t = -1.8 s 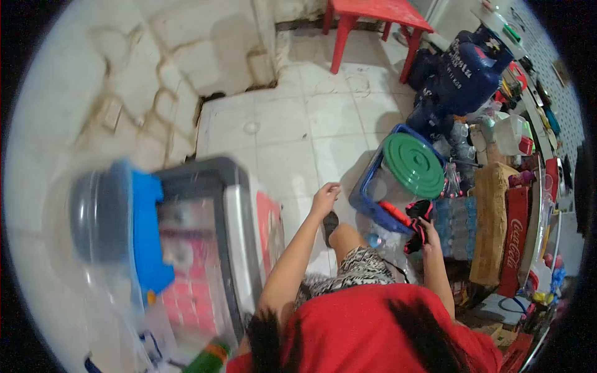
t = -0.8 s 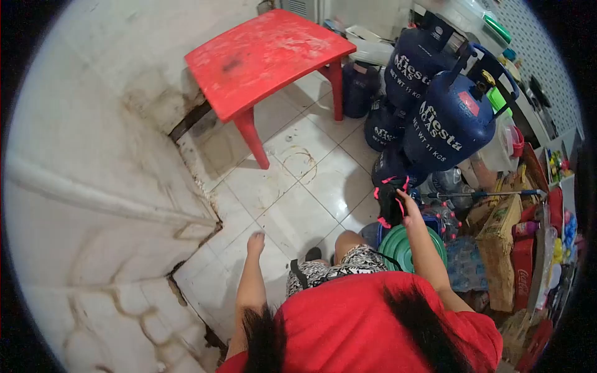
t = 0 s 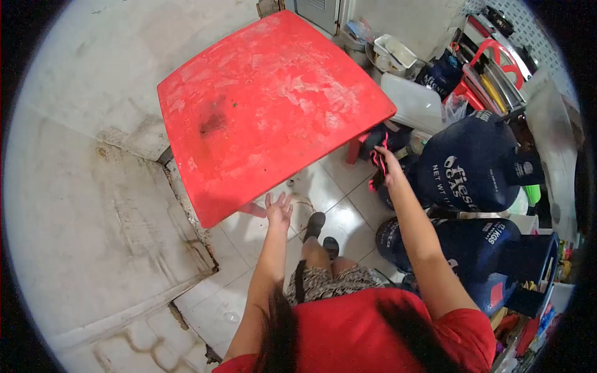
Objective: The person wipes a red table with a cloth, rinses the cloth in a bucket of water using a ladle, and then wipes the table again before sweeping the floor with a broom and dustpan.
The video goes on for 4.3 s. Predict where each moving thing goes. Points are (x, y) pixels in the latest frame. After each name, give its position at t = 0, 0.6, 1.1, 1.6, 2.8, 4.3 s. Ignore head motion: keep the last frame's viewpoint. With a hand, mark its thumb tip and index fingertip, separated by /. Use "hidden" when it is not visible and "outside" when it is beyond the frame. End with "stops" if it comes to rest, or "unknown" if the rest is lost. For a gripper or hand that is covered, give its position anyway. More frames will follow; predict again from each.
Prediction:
black and pink cloth: (379, 160) (364, 126) (349, 156) (308, 160) (371, 25) (295, 50)
red plastic table: (266, 107) (260, 89) (269, 107) (238, 113) (182, 142) (182, 142)
left hand: (283, 201)/(273, 193) (264, 190)/(263, 186) (254, 228)/(250, 218) (205, 220)/(208, 217) (345, 26)/(354, 31) (304, 52)/(300, 55)
right hand: (377, 145)/(375, 151) (363, 121)/(378, 114) (351, 148)/(375, 144) (312, 154)/(327, 142) (375, 23)/(371, 24) (332, 48)/(331, 49)

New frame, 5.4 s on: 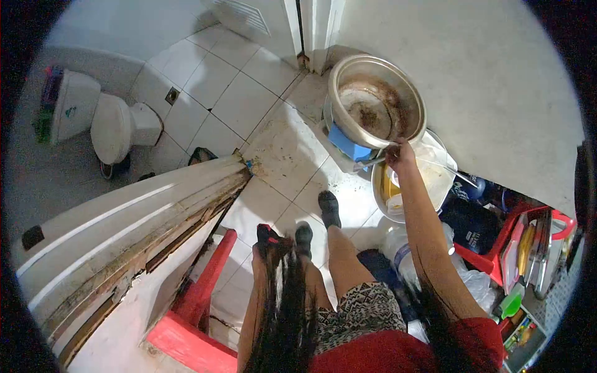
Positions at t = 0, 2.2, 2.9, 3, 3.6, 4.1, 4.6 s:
black and pink cloth: (271, 241) (90, 143) (206, 62) (239, 61) (287, 89) (270, 94) (248, 94)
green plastic ladle: hidden (183, 201) (183, 201) (183, 201) (183, 201) (183, 201) (204, 175)
black bucket: hidden (179, 202) (179, 202) (179, 202) (179, 202) (176, 173) (173, 147)
left hand: (273, 249)/(265, 244) (89, 144)/(91, 152) (173, 124)/(171, 128) (181, 144)/(174, 148) (181, 181)/(180, 184) (197, 166)/(192, 168) (187, 163)/(198, 159)

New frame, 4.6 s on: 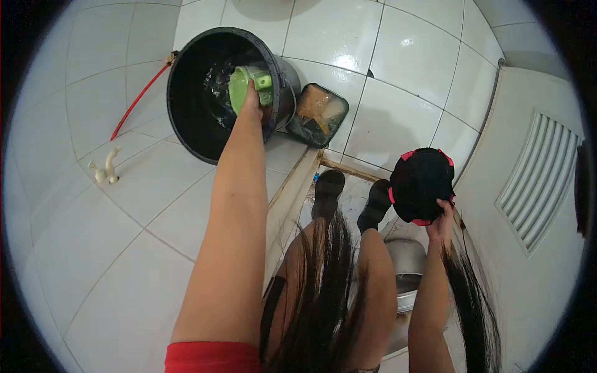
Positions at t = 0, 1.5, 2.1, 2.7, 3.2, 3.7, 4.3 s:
black and pink cloth: (422, 185) (516, 208) (486, 160) (476, 147) (452, 153) (450, 153) (435, 150)
green plastic ladle: (248, 90) (250, 71) (401, 120) (425, 117) (404, 109) (377, 99) (380, 94)
left hand: (248, 77)/(266, 86) (324, 289)/(304, 288) (381, 295)/(371, 289) (399, 246)/(394, 234) (382, 237)/(373, 226) (367, 234)/(353, 224) (362, 231)/(348, 221)
right hand: (440, 200)/(436, 188) (528, 219)/(524, 198) (478, 167)/(484, 152) (467, 147)/(473, 138) (466, 139)/(459, 137) (459, 143)/(455, 138) (447, 132)/(444, 125)

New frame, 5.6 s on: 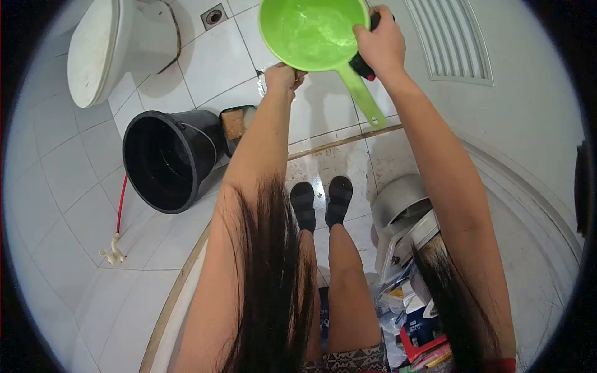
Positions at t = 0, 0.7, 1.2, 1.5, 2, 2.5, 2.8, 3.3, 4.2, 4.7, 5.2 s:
black and pink cloth: (365, 62) (355, 52) (346, 81) (328, 78) (319, 78) (313, 85) (343, 80) outside outside (158, 366) (154, 353)
green plastic ladle: (315, 30) (312, 32) (289, 40) (284, 45) (298, 38) (312, 47) (140, 110) (138, 200) hidden hidden hidden
left hand: (295, 64)/(297, 60) (259, 46)/(295, 42) (256, 57)/(225, 35) (250, 61)/(216, 38) (267, 50)/(240, 18) (272, 58)/(251, 23) (146, 139)/(139, 149) (148, 207)/(157, 204) (247, 365)/(246, 360) (289, 360)/(288, 356) outside
right hand: (361, 27)/(375, 15) (361, 18)/(374, 4) (352, 64)/(343, 63) (343, 57)/(331, 52) (324, 49)/(316, 54) (317, 55)/(310, 56) (339, 53)/(336, 57) unknown

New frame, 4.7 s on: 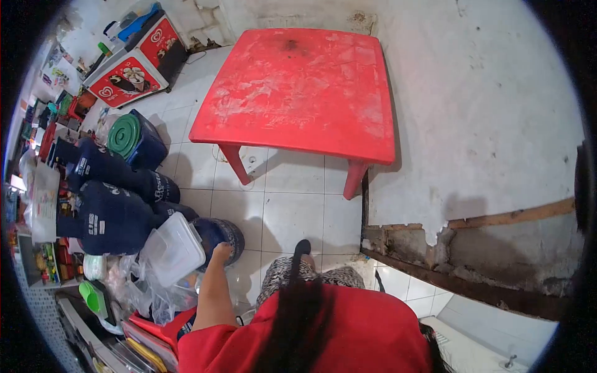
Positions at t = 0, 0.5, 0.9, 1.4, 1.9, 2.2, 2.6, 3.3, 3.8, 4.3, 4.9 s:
black and pink cloth: (448, 260) (393, 147) (280, 72) (265, 106) (278, 90) (224, 118) (353, 125) (196, 105) (190, 113) (329, 116) (285, 94)
left hand: (233, 253)/(233, 250) (193, 158)/(186, 153) (178, 149)/(173, 150) (183, 129)/(186, 134) (187, 136)/(189, 139) (187, 137)/(189, 141) (187, 135)/(190, 140) (176, 139)/(186, 138) (173, 157)/(180, 161) (189, 141)/(199, 146) (180, 110)/(185, 115)
right hand: (424, 304)/(424, 296) (391, 141)/(399, 143) (267, 74)/(273, 68) (255, 117)/(256, 105) (267, 93)/(276, 84) (212, 131)/(211, 119) (344, 127)/(352, 119) (196, 114)/(190, 111) (185, 123)/(184, 118) (323, 124)/(326, 111) (274, 100)/(281, 89)

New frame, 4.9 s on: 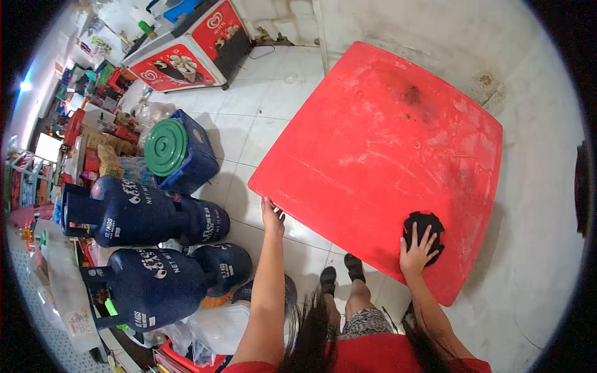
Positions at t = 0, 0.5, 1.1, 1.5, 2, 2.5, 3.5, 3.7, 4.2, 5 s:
black and pink cloth: (423, 238) (482, 285) (435, 284) (348, 232) (316, 215) (439, 208) (379, 72) (366, 62) (348, 30) (285, 77)
red plastic table: (392, 163) (379, 185) (356, 174) (309, 131) (271, 110) (271, 110) (269, 89) (264, 84) (260, 78) (259, 76)
left hand: (266, 198)/(270, 197) (262, 222)/(271, 225) (226, 226)/(232, 227) (256, 236)/(246, 237) (258, 240)/(247, 234) (292, 239)/(290, 236) (275, 198)/(275, 204) (265, 183)/(268, 186) (255, 172)/(259, 196) (240, 182)/(241, 207)
right hand: (408, 240)/(419, 225) (476, 290)/(483, 279) (438, 260)/(440, 257) (341, 216)/(359, 207) (311, 214)/(318, 201) (446, 197)/(442, 199) (371, 63)/(376, 61) (361, 55)/(361, 53) (344, 30)/(344, 26) (289, 87)/(281, 84)

